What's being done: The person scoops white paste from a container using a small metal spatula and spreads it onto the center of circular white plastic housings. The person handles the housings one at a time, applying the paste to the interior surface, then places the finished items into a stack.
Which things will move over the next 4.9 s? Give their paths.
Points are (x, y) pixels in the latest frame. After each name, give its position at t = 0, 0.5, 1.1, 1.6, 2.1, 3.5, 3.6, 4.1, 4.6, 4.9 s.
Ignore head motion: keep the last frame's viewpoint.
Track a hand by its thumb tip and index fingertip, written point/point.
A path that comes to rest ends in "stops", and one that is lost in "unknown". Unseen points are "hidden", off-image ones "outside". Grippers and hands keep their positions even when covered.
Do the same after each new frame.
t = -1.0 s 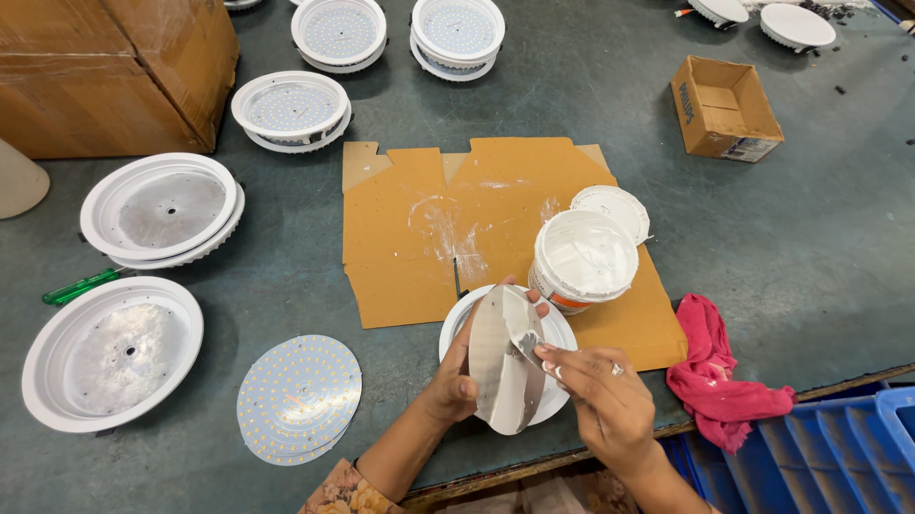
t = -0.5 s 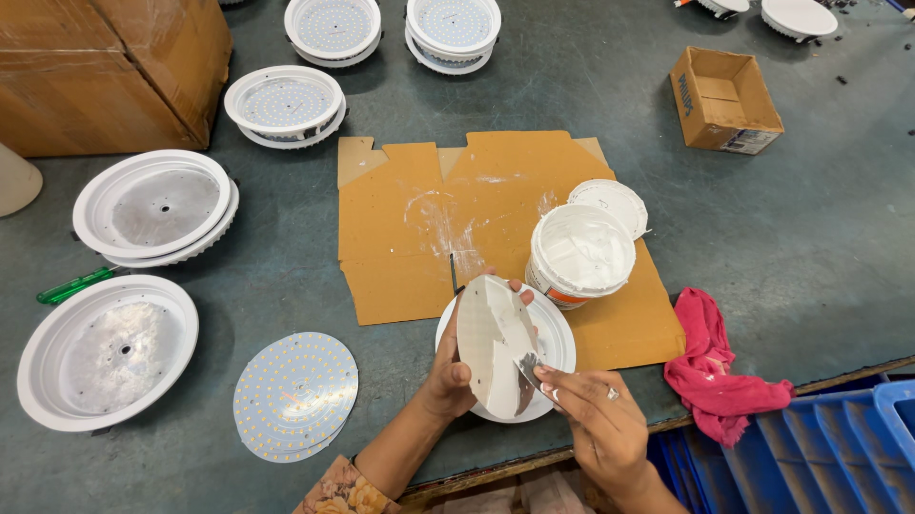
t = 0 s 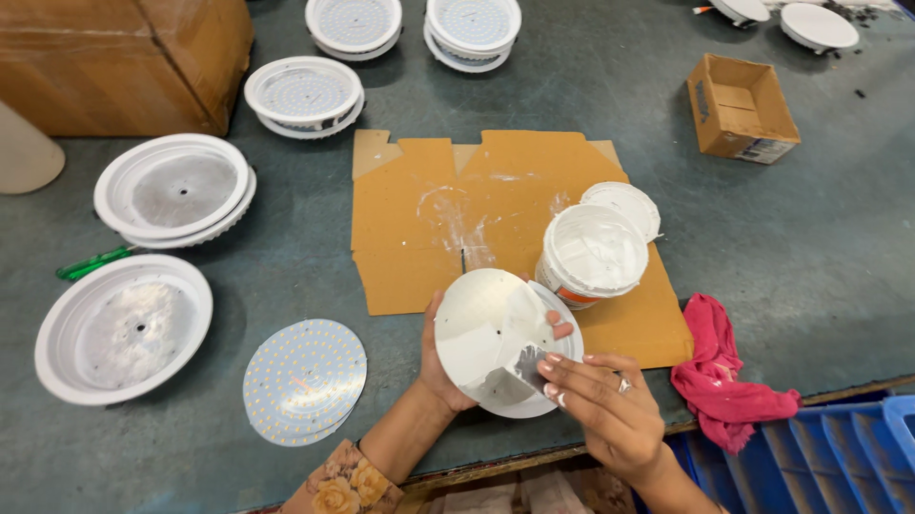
small metal spatula: (532, 368) (526, 381) (547, 384) (521, 391) (556, 357) (649, 299) (625, 262) (619, 261) (627, 241) (648, 227)
round LED board with metal back: (493, 336) (502, 343) (499, 333) (493, 332) (490, 332) (476, 327) (475, 325) (475, 325) (494, 333) (497, 337)
left hand: (433, 287)/(527, 280) (455, 291)/(528, 284) (452, 275)/(524, 268) (449, 281)/(516, 271) (441, 303)/(503, 262) (424, 305)/(481, 258) (422, 304)/(482, 255) (422, 298)/(483, 255) (442, 290)/(507, 273) (448, 293)/(509, 272)
right hand: (573, 393)/(558, 386) (553, 415)/(542, 407) (590, 414)/(571, 407) (561, 420)/(541, 408) (583, 384)/(574, 366) (662, 315)/(665, 302) (643, 269)/(642, 252) (628, 254)/(615, 250) (643, 240)/(636, 226) (678, 242)/(675, 227)

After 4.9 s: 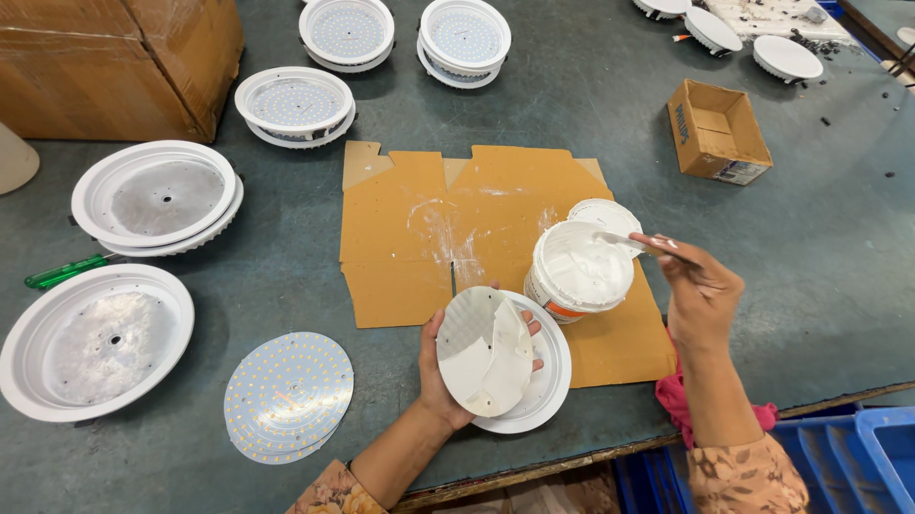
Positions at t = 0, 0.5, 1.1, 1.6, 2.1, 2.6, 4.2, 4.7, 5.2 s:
small metal spatula: (632, 244) (488, 318) (527, 326) (538, 332) (514, 341) (482, 369) (615, 366) hidden hidden
round LED board with metal back: (485, 351) (487, 348) (486, 353) (490, 356) (496, 350) (486, 343) (482, 349) (301, 93) (287, 74)
round white plastic housing: (503, 363) (503, 363) (503, 363) (503, 363) (503, 363) (503, 363) (484, 350) (302, 97) (288, 76)
left hand: (436, 307)/(497, 286) (438, 307)/(493, 282) (447, 334)/(499, 282) (465, 351)/(501, 284) (479, 348)/(496, 279) (453, 327)/(486, 277) (433, 337)/(427, 323) (277, 103)/(251, 105) (258, 200)/(219, 175)
right hand: (661, 259)/(658, 245) (525, 351)/(503, 333) (545, 346)/(545, 328) (551, 343)/(554, 324) (523, 352)/(522, 332) (497, 404)/(495, 385) (634, 364)/(629, 341) unknown

